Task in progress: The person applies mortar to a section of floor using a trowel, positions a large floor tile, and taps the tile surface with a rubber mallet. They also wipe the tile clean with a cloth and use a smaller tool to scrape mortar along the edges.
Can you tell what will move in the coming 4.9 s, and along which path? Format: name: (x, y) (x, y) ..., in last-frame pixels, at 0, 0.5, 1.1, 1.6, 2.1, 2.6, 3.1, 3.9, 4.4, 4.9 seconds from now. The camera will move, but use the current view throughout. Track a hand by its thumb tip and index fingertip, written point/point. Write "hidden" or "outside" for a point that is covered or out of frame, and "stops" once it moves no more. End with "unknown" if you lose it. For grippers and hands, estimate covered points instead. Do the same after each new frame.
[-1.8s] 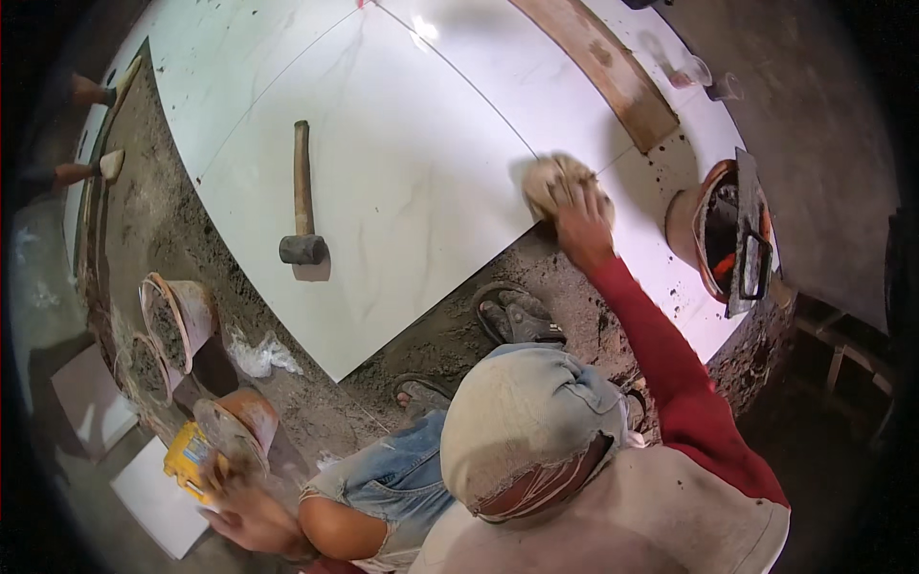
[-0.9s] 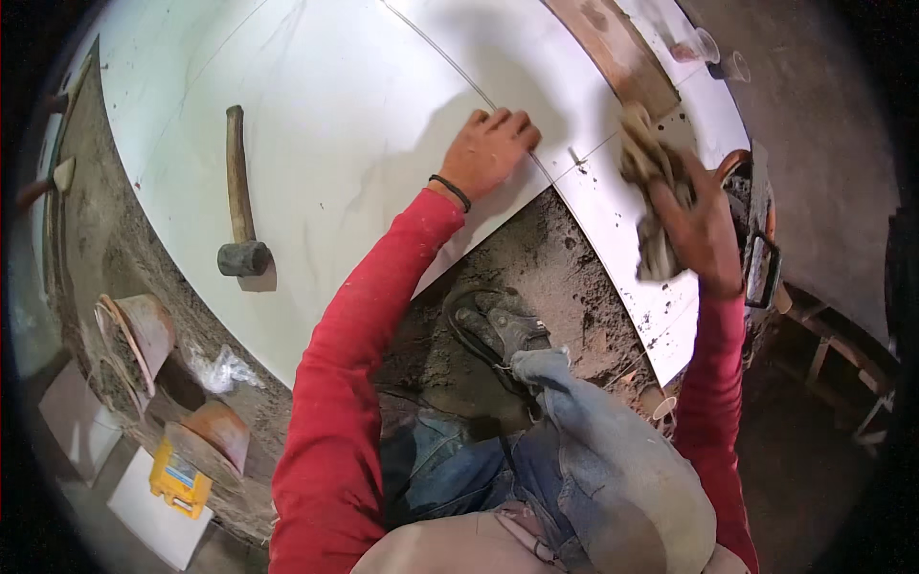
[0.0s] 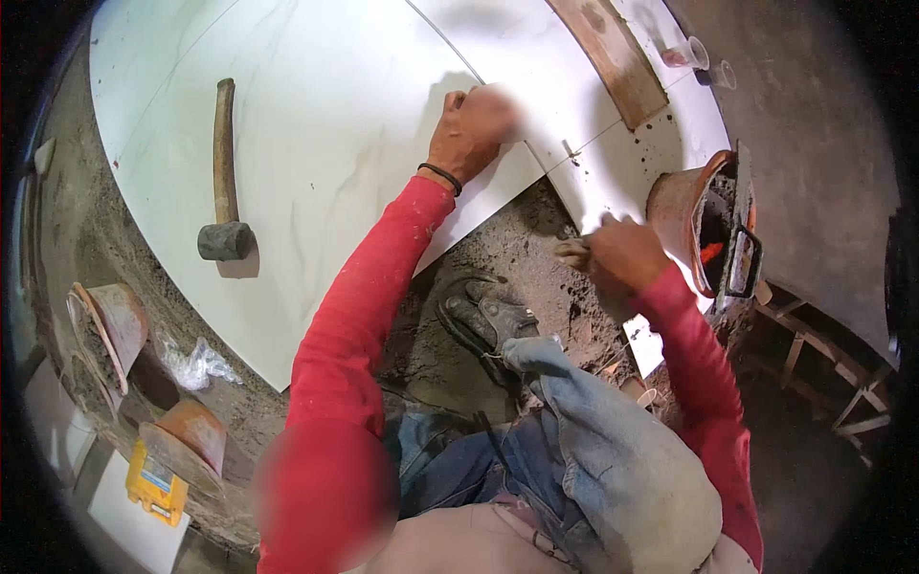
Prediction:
dirty beige cloth: (577, 253) (566, 237) (631, 299) (554, 181) (576, 148) (635, 391) (579, 192) (593, 195) outside outside
left hand: (507, 124)/(514, 116) (504, 128)/(503, 118) (509, 138)/(511, 121) (552, 138)/(546, 133) (554, 140)/(548, 134) (412, 119)/(422, 105) (409, 162)/(429, 150) (279, 428)/(306, 439) (225, 547)/(256, 529) (318, 18)/outside
right hand: (597, 252)/(596, 243) (575, 246)/(568, 213) (627, 325)/(635, 297) (565, 221)/(553, 189) (572, 182)/(587, 153) (653, 394)/(664, 388) (578, 237)/(588, 206) (605, 217)/(617, 181) outside outside

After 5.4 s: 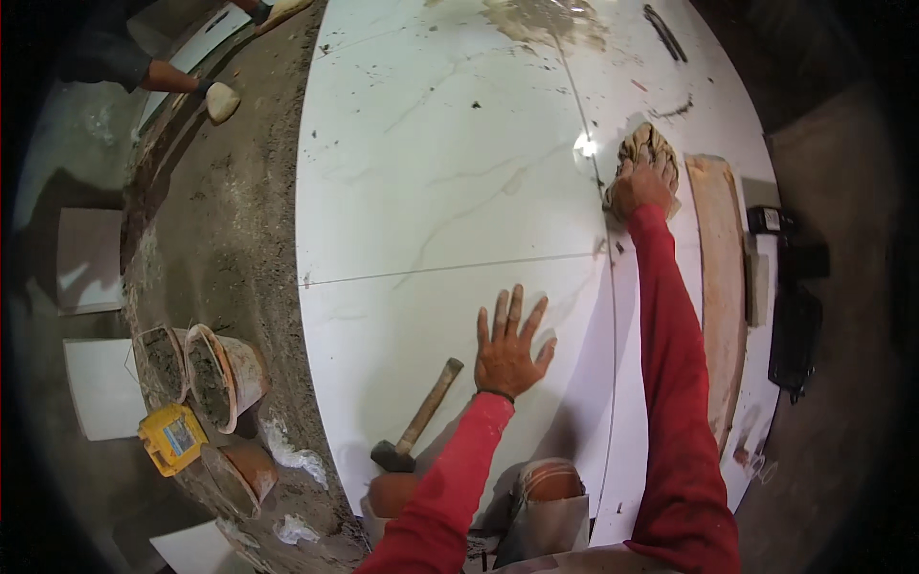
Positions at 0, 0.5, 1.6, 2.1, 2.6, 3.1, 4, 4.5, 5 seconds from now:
dirty beige cloth: (646, 162) (603, 96) (546, 102) (483, 209) (549, 352) stops
small gray grout float: (757, 288) (757, 288) (757, 288) (757, 288) (757, 288) (762, 297) (574, 31) outside outside
left hand: (550, 340)/(542, 297) (549, 346)/(544, 311) (417, 148)/(385, 134) (427, 147)/(397, 132) (428, 146)/(397, 134) (422, 152)/(392, 136) (439, 154)/(406, 139) (445, 157)/(411, 144) unknown
right hand: (627, 163)/(645, 147) (589, 103)/(604, 90) (531, 119)/(541, 95) (485, 218)/(499, 207) (748, 348)/(766, 350) (790, 272)/(784, 271) (588, 25)/(577, 5) outside outside

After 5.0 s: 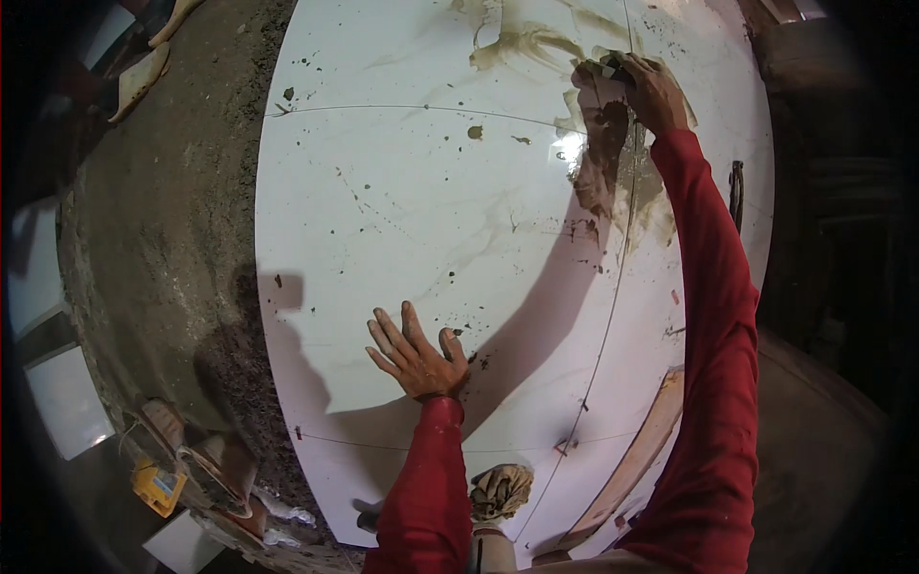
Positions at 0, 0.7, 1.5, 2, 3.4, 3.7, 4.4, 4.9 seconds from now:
small gray grout float: (615, 72) (634, 144) (625, 139) (611, 128) (573, 104) (622, 145) (575, 133) (462, 85)
right hand: (623, 83)/(615, 57) (627, 164)/(648, 137) (629, 162)/(645, 127) (627, 142)/(636, 108) (574, 122)/(587, 95) (602, 155)/(634, 145) (573, 151)/(593, 130) (447, 92)/(485, 84)

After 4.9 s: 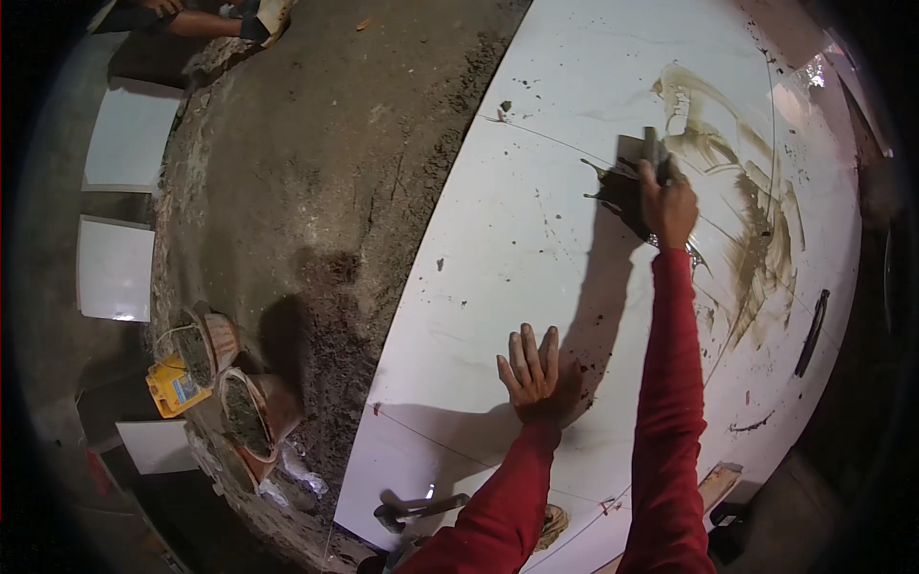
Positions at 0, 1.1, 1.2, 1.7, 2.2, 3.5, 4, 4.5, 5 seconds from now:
small gray grout float: (645, 158) (663, 187) (566, 174) (299, 208) (737, 196) (451, 214) (497, 166) (771, 316) (782, 377)
right hand: (640, 162)/(665, 165) (651, 191)/(675, 192) (562, 180)/(589, 179) (299, 236)/(303, 197) (727, 197)/(743, 189) (435, 216)/(469, 192) (476, 185)/(497, 151) (785, 310)/(791, 313) (719, 340)/(724, 346)

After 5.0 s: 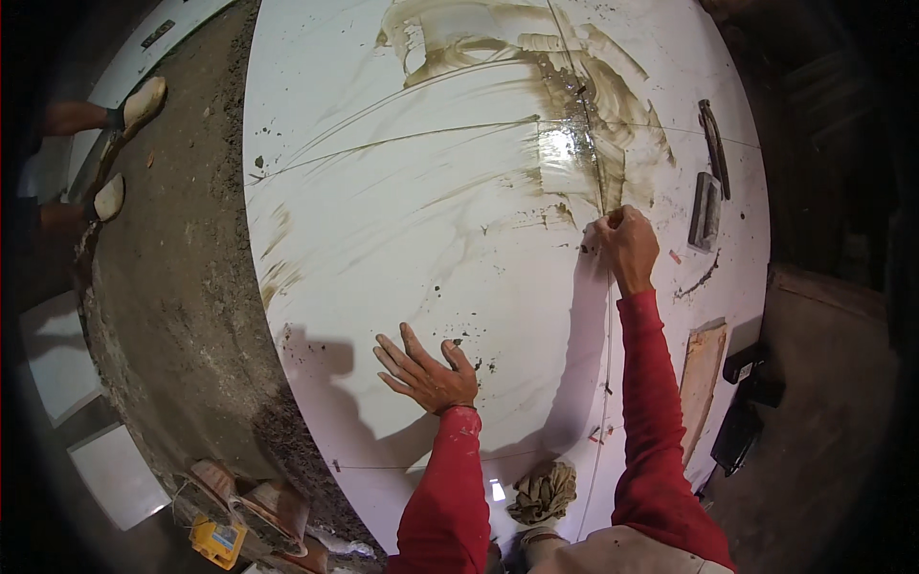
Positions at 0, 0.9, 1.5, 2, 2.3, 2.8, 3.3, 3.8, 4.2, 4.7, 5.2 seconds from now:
small gray grout float: (705, 211) (705, 211) (658, 98) (501, 72) (548, 157) (570, 53) (622, 135) (575, 116) (583, 126) (593, 142) (483, 138)
right hand: (607, 220)/(617, 222) (605, 93)/(613, 92) (654, 118)/(671, 108) (536, 86)/(536, 61) (586, 157)/(579, 121) (606, 63)/(595, 37) (644, 137)/(634, 113) (594, 133)/(590, 101) (616, 139)/(612, 108) (610, 159)/(614, 131) (479, 131)/(512, 123)

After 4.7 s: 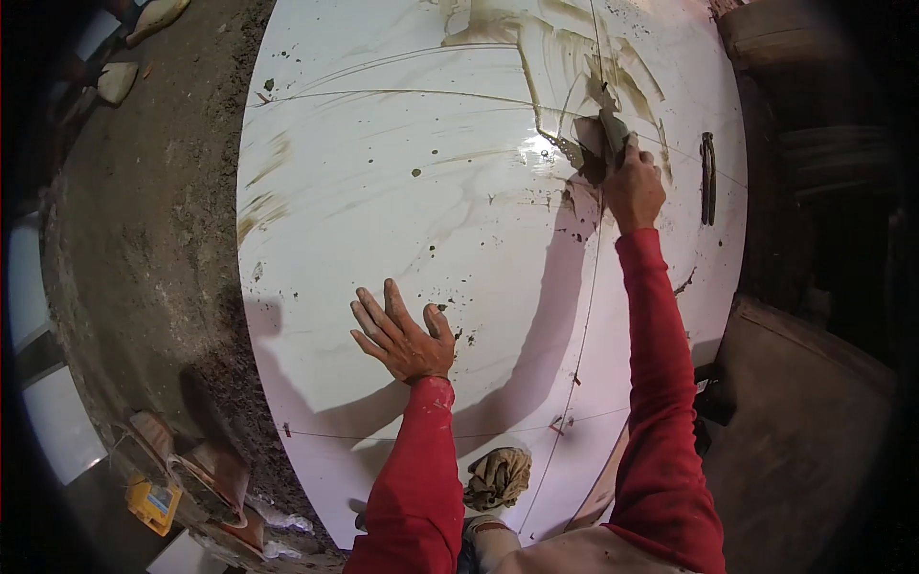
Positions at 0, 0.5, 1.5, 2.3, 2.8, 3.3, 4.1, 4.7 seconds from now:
small gray grout float: (613, 139) (511, 109) (599, 141) (504, 93) (157, 244) (436, 156) (352, 94) (315, 86)
right hand: (618, 161)/(626, 137) (504, 103)/(533, 106) (602, 171)/(627, 155) (486, 106)/(525, 101) (170, 259)/(175, 228) (386, 199)/(414, 170) (339, 127)/(373, 95) (322, 97)/(345, 67)

